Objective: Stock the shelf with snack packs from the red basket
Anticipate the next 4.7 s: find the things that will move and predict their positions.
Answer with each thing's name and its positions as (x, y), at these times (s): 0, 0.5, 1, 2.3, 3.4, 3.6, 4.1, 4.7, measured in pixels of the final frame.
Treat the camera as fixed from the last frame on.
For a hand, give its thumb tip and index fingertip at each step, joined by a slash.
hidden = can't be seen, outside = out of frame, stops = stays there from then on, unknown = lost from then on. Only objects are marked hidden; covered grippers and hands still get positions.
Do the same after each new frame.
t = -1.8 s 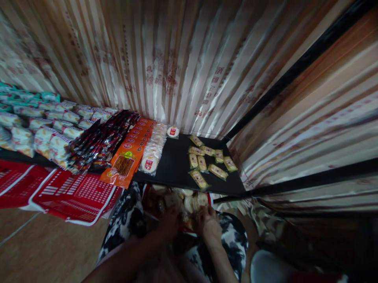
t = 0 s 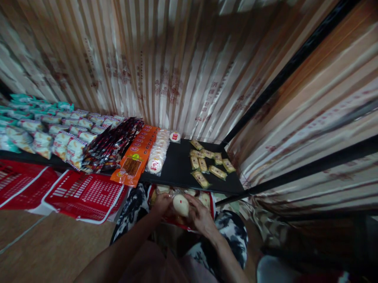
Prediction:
round white cake pack with red label: (181, 205) (182, 192) (185, 181) (183, 165) (176, 140) stops
left hand: (174, 197)/(173, 200) (174, 189)/(174, 186) (173, 180)/(175, 183) (175, 163)/(175, 157) (180, 146)/(179, 143) (180, 145)/(178, 143) (181, 148)/(181, 145) (198, 212)/(202, 210)
right hand: (192, 211)/(184, 197) (190, 198)/(185, 191) (191, 183)/(188, 186) (192, 166)/(194, 164) (182, 143)/(181, 143) (182, 142)/(181, 142) (184, 147)/(184, 145) (210, 206)/(207, 202)

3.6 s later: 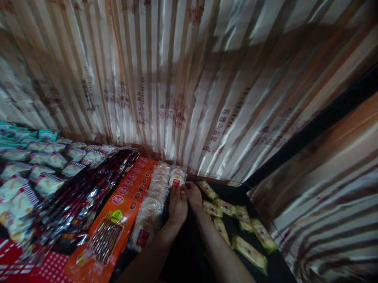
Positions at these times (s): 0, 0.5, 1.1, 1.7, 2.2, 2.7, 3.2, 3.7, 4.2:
round white cake pack with red label: hidden hidden hidden outside outside outside outside (179, 233) (177, 196)
left hand: (181, 192)/(179, 186) (183, 201)/(183, 193) outside outside outside outside outside (174, 256)/(182, 234) (178, 217)/(179, 202)
right hand: (184, 186)/(183, 185) (188, 197)/(187, 191) outside outside outside outside outside (187, 240)/(187, 233) (183, 201)/(182, 199)

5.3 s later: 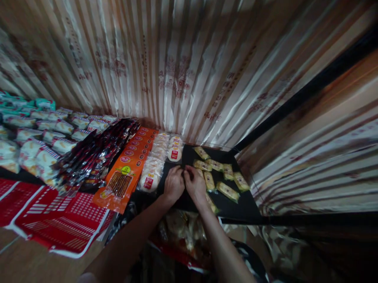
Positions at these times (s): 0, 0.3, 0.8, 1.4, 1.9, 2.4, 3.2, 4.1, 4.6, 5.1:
round white cake pack with red label: hidden hidden hidden (199, 234) (188, 227) (182, 205) (176, 167) (176, 161) stops
left hand: (179, 177)/(185, 172) (187, 226)/(195, 230) (193, 248)/(199, 244) (189, 242)/(193, 231) (179, 226)/(180, 221) (171, 210)/(172, 202) (176, 189)/(177, 175) (175, 181)/(175, 168) (181, 185)/(183, 176) (187, 245)/(196, 244)
right hand: (187, 172)/(186, 168) (197, 230)/(193, 226) (203, 228)/(209, 220) (214, 247)/(208, 232) (200, 232)/(196, 218) (188, 212)/(188, 208) (183, 168)/(183, 163) (182, 160)/(184, 157) (185, 173)/(185, 167) (196, 238)/(193, 228)

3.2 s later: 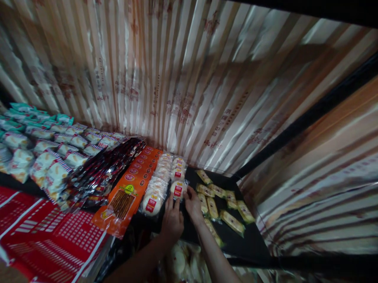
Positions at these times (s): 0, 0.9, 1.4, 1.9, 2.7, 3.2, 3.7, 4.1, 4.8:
round white cake pack with red label: (178, 189) (178, 183) stops
round white cake pack with red label: hidden hidden hidden hidden (203, 275) (200, 276) (187, 240) (181, 208) (176, 192)
left hand: (178, 214)/(179, 199) (177, 205)/(177, 191) (183, 211)/(185, 201) outside outside/(200, 273) (186, 271)/(186, 254) (174, 247)/(172, 235) (172, 237)/(177, 223) (176, 215)/(178, 200)
right hand: (186, 192)/(185, 186) (185, 183)/(186, 179) (188, 197)/(188, 190) (198, 279)/(195, 266) outside/(208, 272) (213, 274)/(206, 263) (192, 251)/(190, 251) (187, 213)/(188, 207) (183, 195)/(184, 191)

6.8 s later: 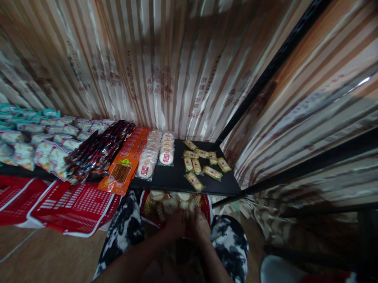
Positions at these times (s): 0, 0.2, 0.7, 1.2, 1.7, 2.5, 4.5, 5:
round white cake pack with red label: hidden (187, 209) (179, 206) (168, 189) (164, 171) (164, 162) stops
round white cake pack with red label: hidden hidden hidden hidden hidden hidden (189, 219) (173, 198)
left hand: (183, 221)/(187, 215) (183, 220)/(185, 208) (174, 207)/(173, 196) (164, 194)/(163, 188) (164, 188)/(168, 177) (166, 177)/(168, 166) (178, 212)/(183, 207) (170, 200)/(168, 198)
right hand: (195, 214)/(195, 208) (196, 215)/(193, 209) (187, 201)/(185, 202) (175, 190)/(176, 191) (172, 170)/(174, 169) (173, 161)/(176, 157) unknown

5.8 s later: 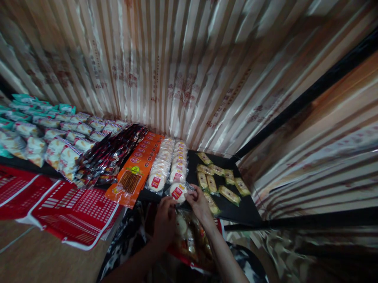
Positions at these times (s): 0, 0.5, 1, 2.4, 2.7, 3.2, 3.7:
round white cake pack with red label: (178, 193) (177, 184) (178, 178) stops
round white cake pack with red label: hidden hidden hidden (183, 232) (184, 227) (182, 202) (178, 191)
left hand: (170, 212)/(175, 204) (172, 205)/(176, 193) (175, 200)/(178, 188) (176, 231)/(180, 223) (177, 227)/(180, 220) (172, 216)/(175, 200) (173, 209)/(178, 196)
right hand: (187, 194)/(190, 187) (184, 187)/(186, 177) (185, 181)/(189, 174) unknown

